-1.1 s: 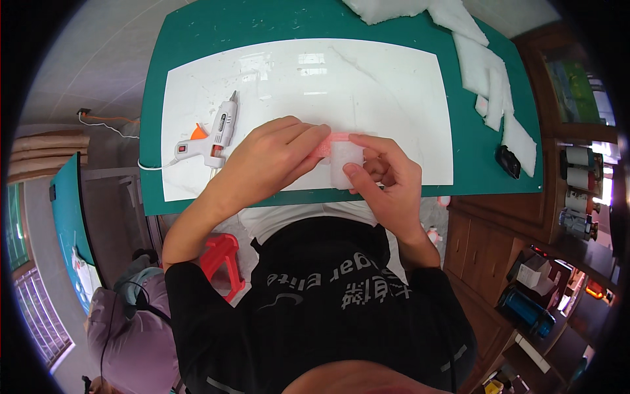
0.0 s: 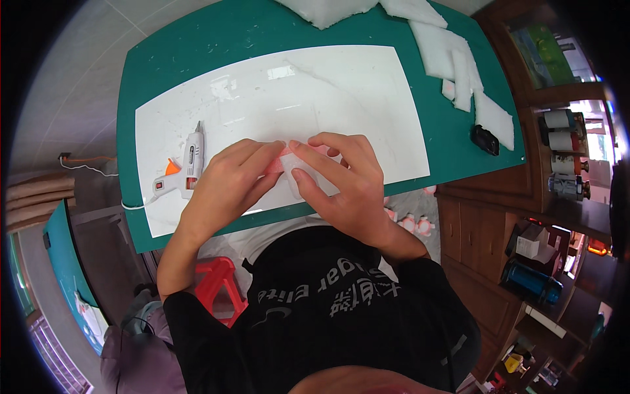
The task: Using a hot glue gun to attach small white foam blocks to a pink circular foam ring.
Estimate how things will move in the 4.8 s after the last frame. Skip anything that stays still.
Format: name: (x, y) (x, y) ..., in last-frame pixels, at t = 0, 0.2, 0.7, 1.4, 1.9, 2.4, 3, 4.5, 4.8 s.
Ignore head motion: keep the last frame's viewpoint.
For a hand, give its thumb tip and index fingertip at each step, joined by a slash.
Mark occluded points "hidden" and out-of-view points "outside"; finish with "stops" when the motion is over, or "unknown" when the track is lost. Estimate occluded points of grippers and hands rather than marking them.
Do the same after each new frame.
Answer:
pink foam ring with white foam blocks: (299, 163) (292, 162) (291, 159) (293, 157) (285, 157) (271, 129) (281, 160) (285, 174) (282, 171)
left hand: (277, 170)/(280, 147) (277, 168)/(279, 146) (278, 168)/(280, 143) (275, 168)/(282, 141) (276, 164)/(278, 139) (246, 146)/(247, 126) (266, 178)/(227, 127) (212, 178)/(241, 130) (186, 189)/(225, 133)
right hand: (302, 171)/(294, 145) (303, 169)/(295, 143) (306, 164)/(296, 139) (306, 166)/(305, 139) (289, 188)/(297, 145) (342, 162)/(344, 110) (334, 164)/(316, 130) (357, 144)/(315, 106) (354, 144)/(311, 110)

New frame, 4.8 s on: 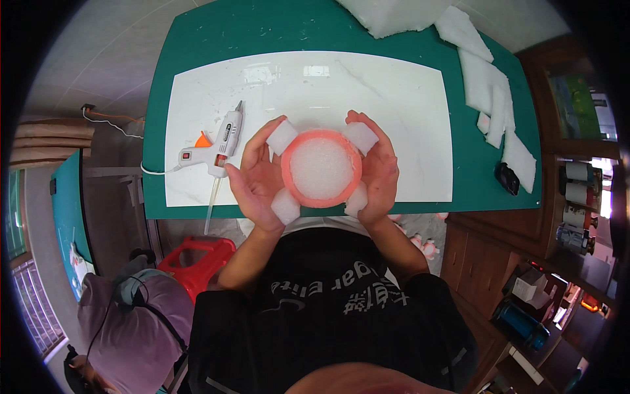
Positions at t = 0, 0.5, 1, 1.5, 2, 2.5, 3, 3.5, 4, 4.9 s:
pink foam ring with white foam blocks: (321, 168) (322, 169) (324, 167) (323, 165) (318, 163) (316, 176) (351, 194) (437, 216) hidden hidden
left hand: (219, 165)/(269, 118) (226, 161)/(279, 121) (231, 157)/(284, 121) (237, 154)/(285, 121) (236, 148)/(277, 117) (249, 145)/(288, 125) (268, 154)/(307, 127) (283, 164)/(311, 150) (274, 187)/(291, 177) (196, 198)/(205, 187)
right hand: (396, 159)/(359, 116) (390, 162)/(358, 119) (390, 158)/(360, 119) (385, 151)/(357, 120) (377, 148)/(352, 117) (369, 137)/(352, 114) (400, 194)/(359, 151) (455, 195)/(416, 150) (347, 117)/(321, 111) (451, 244)/(456, 236)

